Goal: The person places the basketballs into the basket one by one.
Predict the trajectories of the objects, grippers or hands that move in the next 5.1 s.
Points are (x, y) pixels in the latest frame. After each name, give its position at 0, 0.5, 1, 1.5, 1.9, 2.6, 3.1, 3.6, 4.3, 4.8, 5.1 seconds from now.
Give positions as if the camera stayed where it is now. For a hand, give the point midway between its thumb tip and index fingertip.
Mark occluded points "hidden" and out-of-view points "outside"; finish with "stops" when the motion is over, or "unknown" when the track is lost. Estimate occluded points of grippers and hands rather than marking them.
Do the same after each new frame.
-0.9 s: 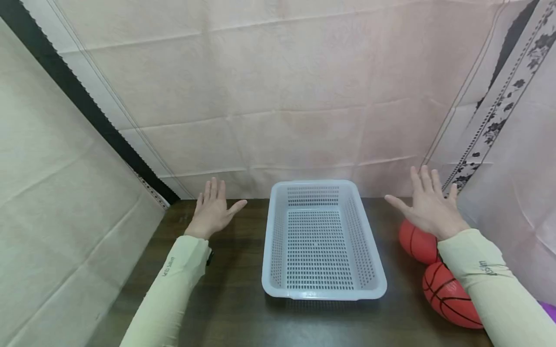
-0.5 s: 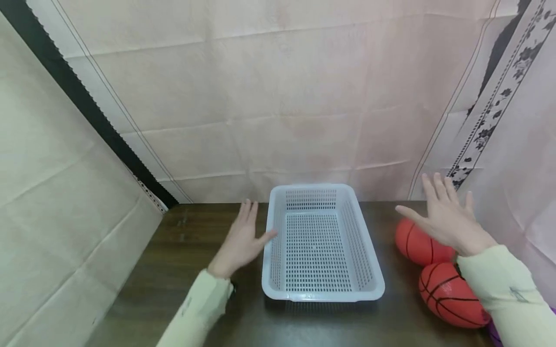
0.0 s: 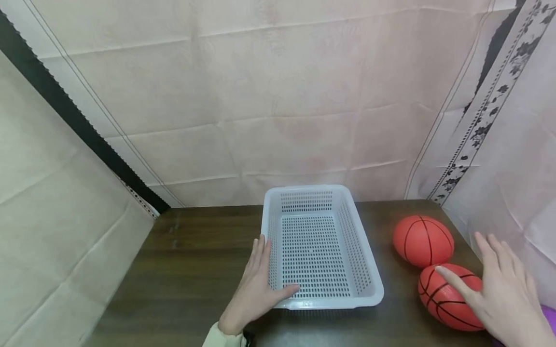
orange basketball: (451, 297) (451, 297) (446, 291) (443, 288) (444, 284) (437, 281) (443, 275) (440, 262) (430, 251) (423, 247) (418, 245)
right hand: (457, 250) (459, 269) (441, 273) (440, 274) (444, 268) (439, 263) (448, 261) (446, 249) (434, 244) (427, 241) (422, 239)

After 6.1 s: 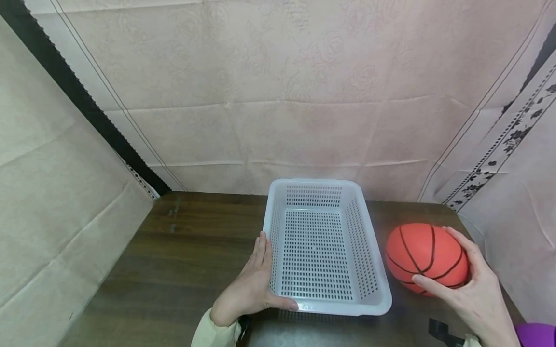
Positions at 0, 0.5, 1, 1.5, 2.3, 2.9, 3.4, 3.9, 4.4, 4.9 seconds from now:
orange basketball: (427, 258) (425, 258) (421, 257) (418, 257) (416, 257) (415, 256) (415, 257) (413, 256) (411, 256) (407, 256)
right hand: (430, 250) (429, 250) (424, 249) (420, 250) (417, 250) (417, 250) (417, 250) (415, 250) (414, 250) (409, 248)

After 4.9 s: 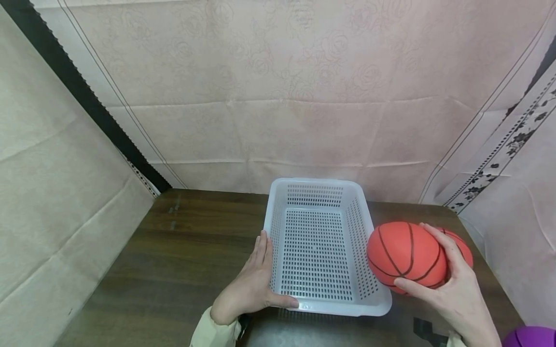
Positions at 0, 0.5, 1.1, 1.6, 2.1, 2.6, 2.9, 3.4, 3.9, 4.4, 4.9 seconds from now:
orange basketball: (407, 257) (404, 257) (401, 256) (398, 256) (396, 257) (394, 257) (392, 257) (389, 258) (387, 257) (384, 258) (382, 258)
right hand: (410, 249) (407, 249) (404, 249) (401, 248) (398, 249) (395, 249) (393, 248) (390, 250) (387, 250) (384, 251) (381, 252)

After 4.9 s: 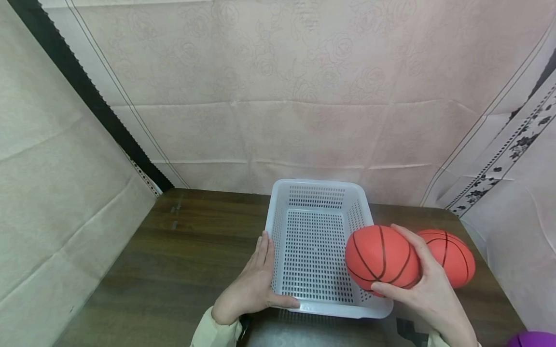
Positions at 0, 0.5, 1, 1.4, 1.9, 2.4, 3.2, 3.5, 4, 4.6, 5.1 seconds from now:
orange basketball: (383, 260) (381, 261) (378, 261) (376, 261) (371, 261) (366, 261) (358, 264) (357, 266) (354, 268) (349, 270) (341, 275)
right hand: (383, 254) (381, 254) (378, 254) (374, 254) (369, 256) (364, 257) (357, 260) (356, 261) (351, 264) (344, 265) (343, 263)

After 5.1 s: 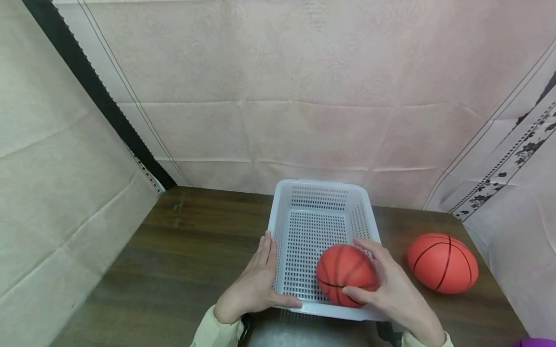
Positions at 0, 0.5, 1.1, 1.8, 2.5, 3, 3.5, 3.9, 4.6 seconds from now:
orange basketball: (347, 276) (304, 244) stops
right hand: (346, 264) (351, 259) (397, 242) (444, 242) unknown

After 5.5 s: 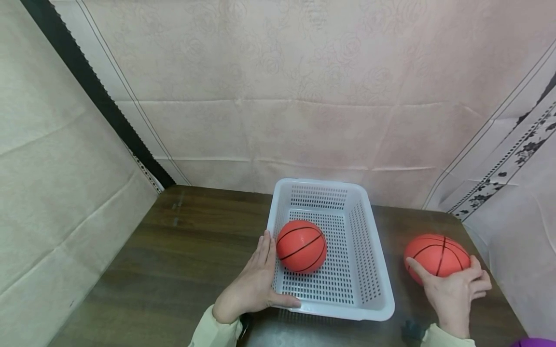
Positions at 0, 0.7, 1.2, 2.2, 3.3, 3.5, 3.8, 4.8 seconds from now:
orange basketball: (438, 261) (439, 261) (440, 262) (453, 254) (450, 246) (445, 245) (442, 244) (433, 244)
right hand: (443, 257) (443, 255) (447, 256) (463, 252) (461, 248) (456, 246) (453, 244) (445, 244)

